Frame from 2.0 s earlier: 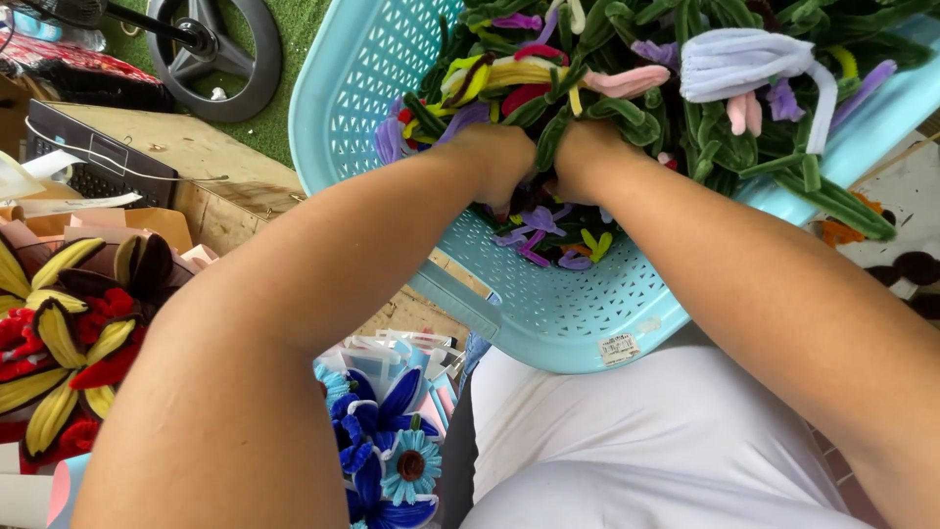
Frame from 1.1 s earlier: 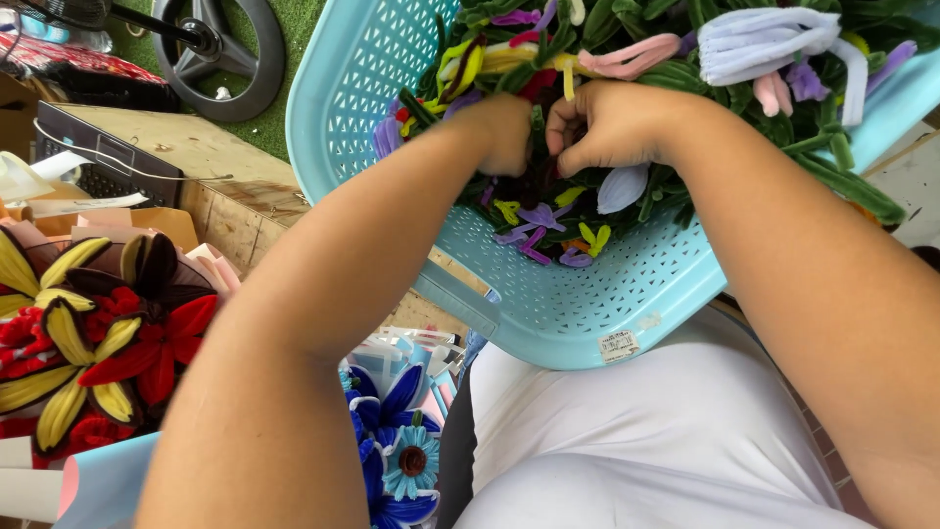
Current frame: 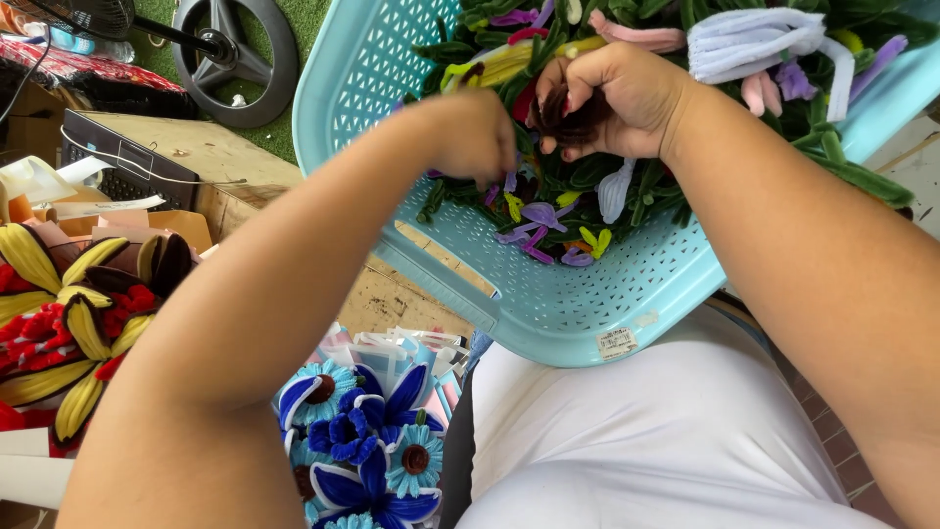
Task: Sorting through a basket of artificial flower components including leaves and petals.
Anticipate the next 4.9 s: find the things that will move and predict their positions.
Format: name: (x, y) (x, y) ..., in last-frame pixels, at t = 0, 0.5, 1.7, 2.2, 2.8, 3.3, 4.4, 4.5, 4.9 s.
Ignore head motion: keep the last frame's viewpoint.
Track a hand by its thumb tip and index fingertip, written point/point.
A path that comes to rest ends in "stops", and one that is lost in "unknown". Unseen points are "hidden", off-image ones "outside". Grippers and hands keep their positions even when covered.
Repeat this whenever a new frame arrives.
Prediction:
bunch of dark brown flower centers: (570, 118) (578, 121) (570, 143) stops
bunch of orange pipe-cleaner petals: hidden hidden hidden hidden (499, 197) hidden (537, 197) (554, 225) (539, 213)
left hand: (481, 167)/(513, 177) (513, 198)/(508, 180) (492, 181)/(495, 182) (495, 204)/(499, 197) (509, 195)/(506, 180) (514, 199)/(527, 215) (519, 209)/(550, 196) (536, 237)/(584, 233) (562, 239)/(599, 237)
right hand: (573, 108)/(546, 102) (557, 109)/(552, 109) (546, 126)/(534, 123) (541, 129)/(529, 126) (546, 130)/(530, 125) (544, 133)/(529, 126) (546, 121)/(529, 115) stops

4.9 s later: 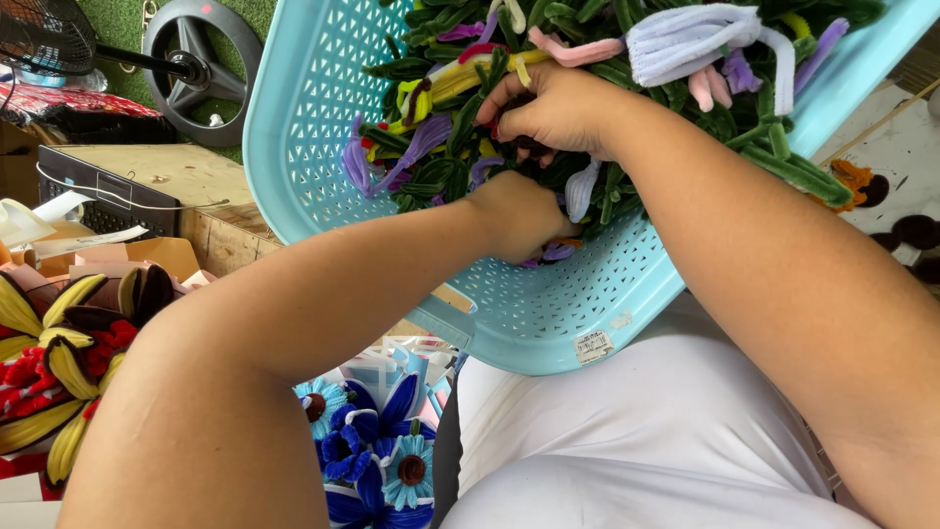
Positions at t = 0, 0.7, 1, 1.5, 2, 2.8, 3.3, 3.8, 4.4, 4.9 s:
bunch of dark brown flower centers: (524, 145) (529, 145) (532, 165) (531, 149) (530, 150) hidden hidden hidden hidden hidden
bunch of orange pipe-cleaner petals: (503, 219) (470, 199) (427, 158) (437, 162) (456, 195) (487, 248) hidden hidden hidden hidden
small lavender pipe-cleaner petal: hidden (490, 204) (453, 165) (478, 139) hidden hidden hidden hidden hidden hidden
left hand: (534, 240)/(571, 235) (491, 234)/(462, 219) (474, 200)/(453, 189) (426, 170)/(435, 164) (505, 233)/(508, 249) (515, 253)/(534, 259) (478, 203)/(486, 204) (503, 213)/(511, 223) (511, 220)/(508, 207) (510, 223)/(516, 230)
right hand: (499, 131)/(481, 127) (498, 132)/(486, 130) (474, 172)/(481, 167) (483, 137)/(496, 138) (470, 133)/(485, 128) (480, 130)/(486, 125) stops

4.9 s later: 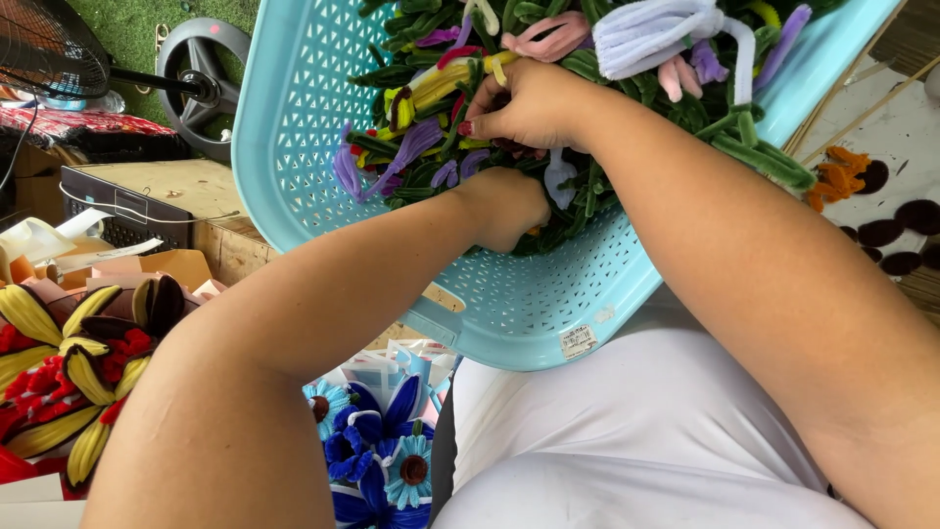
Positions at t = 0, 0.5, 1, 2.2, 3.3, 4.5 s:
bunch of dark brown flower centers: hidden hidden (491, 162) outside (831, 237) (831, 237)
bunch of orange pipe-cleaner petals: hidden hidden (432, 211) hidden (810, 188) (810, 188)
left hand: (502, 223)/(508, 229) (508, 219)/(521, 232) (437, 223)/(448, 201) outside (493, 225)/(523, 189) (429, 237)/(436, 209)
right hand: (466, 128)/(473, 131) (466, 128)/(475, 129) (429, 128)/(424, 150) outside (569, 247)/(546, 254) (652, 128)/(613, 116)

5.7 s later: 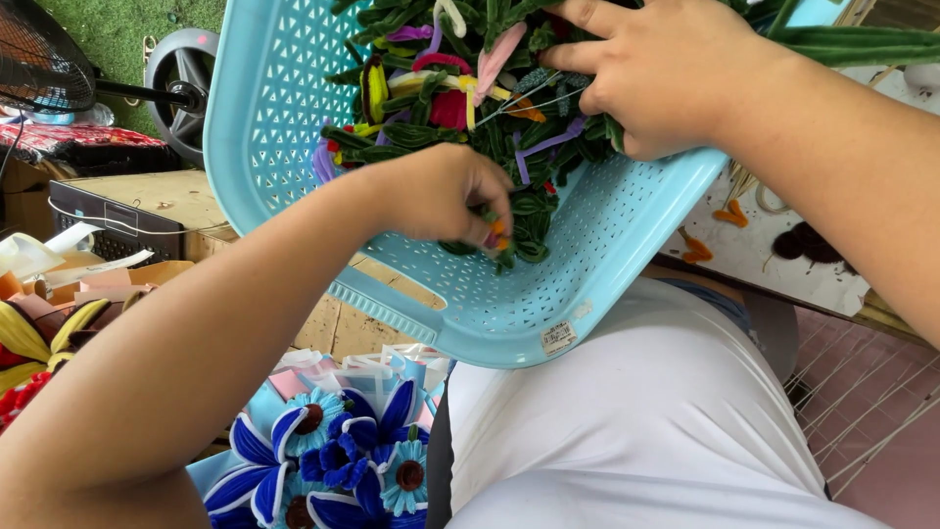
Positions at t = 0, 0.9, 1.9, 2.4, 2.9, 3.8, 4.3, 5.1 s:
bunch of orange pipe-cleaner petals: (499, 235) (511, 210) hidden hidden hidden hidden hidden (516, 189)
left hand: (499, 254)/(501, 246) (500, 192)/(520, 182) (517, 193)/(558, 203) (464, 149)/(439, 162) (441, 208)/(425, 225) (479, 184)/(482, 203) (502, 156)/(532, 148) (499, 176)/(518, 166)
right hand: (631, 135)/(590, 114) (631, 133)/(593, 113) (623, 126)/(593, 98) (629, 121)/(602, 94) (621, 123)/(590, 94) stops

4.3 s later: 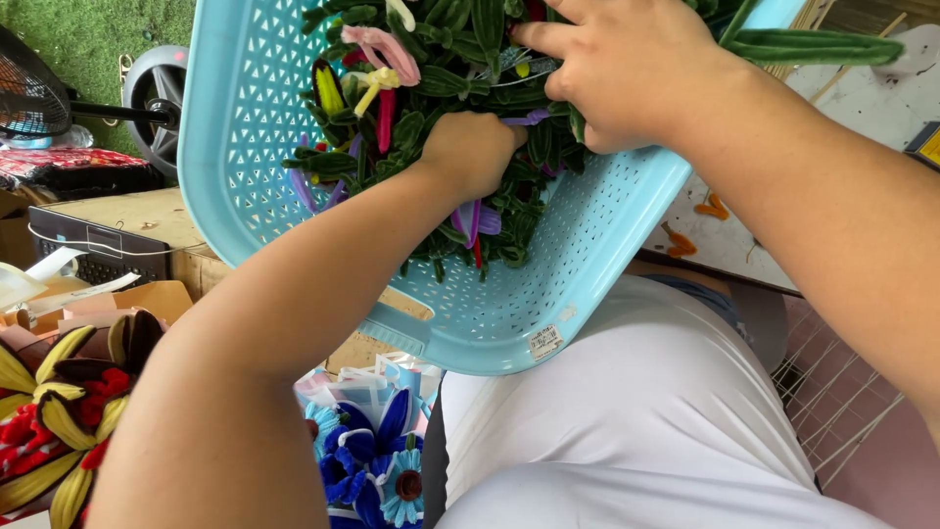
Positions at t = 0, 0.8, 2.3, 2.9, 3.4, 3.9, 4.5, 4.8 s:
bunch of orange pipe-cleaner petals: hidden (494, 195) hidden (493, 185) (484, 179) (509, 172) (521, 188) (509, 157)
purple pipe-cleaner flower bud: (473, 220) (473, 220) (473, 220) (504, 215) (494, 219) (498, 232) stops
left hand: (479, 162)/(508, 152) (477, 182)/(496, 171) (522, 172)/(531, 167) (507, 179)/(492, 196) (490, 178)/(489, 190) (484, 177)/(492, 181) (420, 162)/(406, 183) (498, 151)/(496, 161)
right hand: (591, 128)/(557, 96) (592, 135)/(557, 98) (591, 131)/(555, 99) (529, 211)/(495, 145) (495, 182)/(479, 134) (534, 185)/(518, 144) (525, 184)/(530, 179) (533, 170)/(535, 171)

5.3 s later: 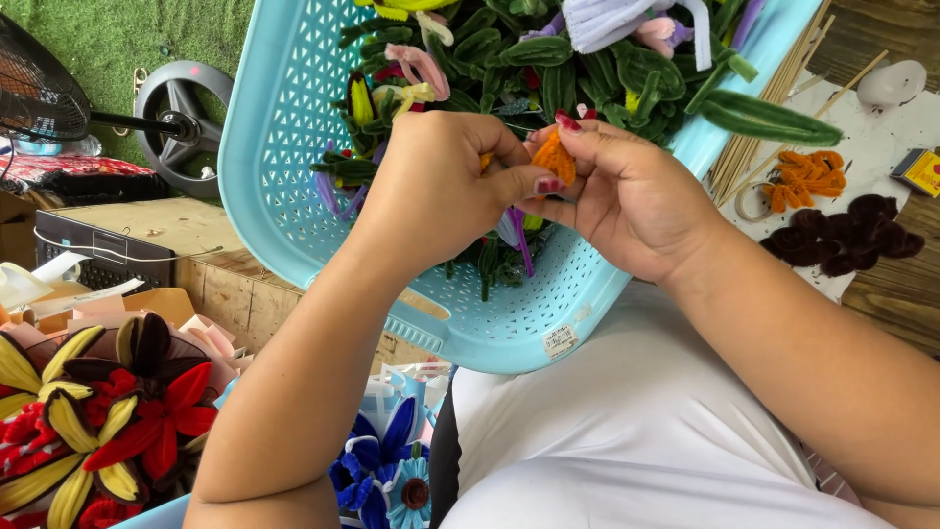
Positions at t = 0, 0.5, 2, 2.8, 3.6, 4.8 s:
bunch of orange pipe-cleaner petals: (552, 159) (554, 158) (796, 200) stops
purple pipe-cleaner flower bud: (519, 235) (519, 235) (519, 235) (446, 173) (466, 164) (466, 164)
bunch of green pipe-cleaner leaves: hidden hidden hidden (493, 258) (519, 275) (508, 241)
small orange pipe-cleaner petal: hidden hidden hidden hidden (527, 262) (565, 236)
left hand: (550, 177)/(521, 186) (627, 143)/(626, 128) (498, 233)/(547, 235) (488, 212)/(529, 193) (475, 254)/(522, 249) (451, 172)/(468, 161)
right hand: (563, 136)/(553, 144) (583, 133)/(559, 142) (666, 272)/(679, 251) (691, 221)/(702, 194) (559, 278)/(563, 220) (591, 248)/(555, 211)

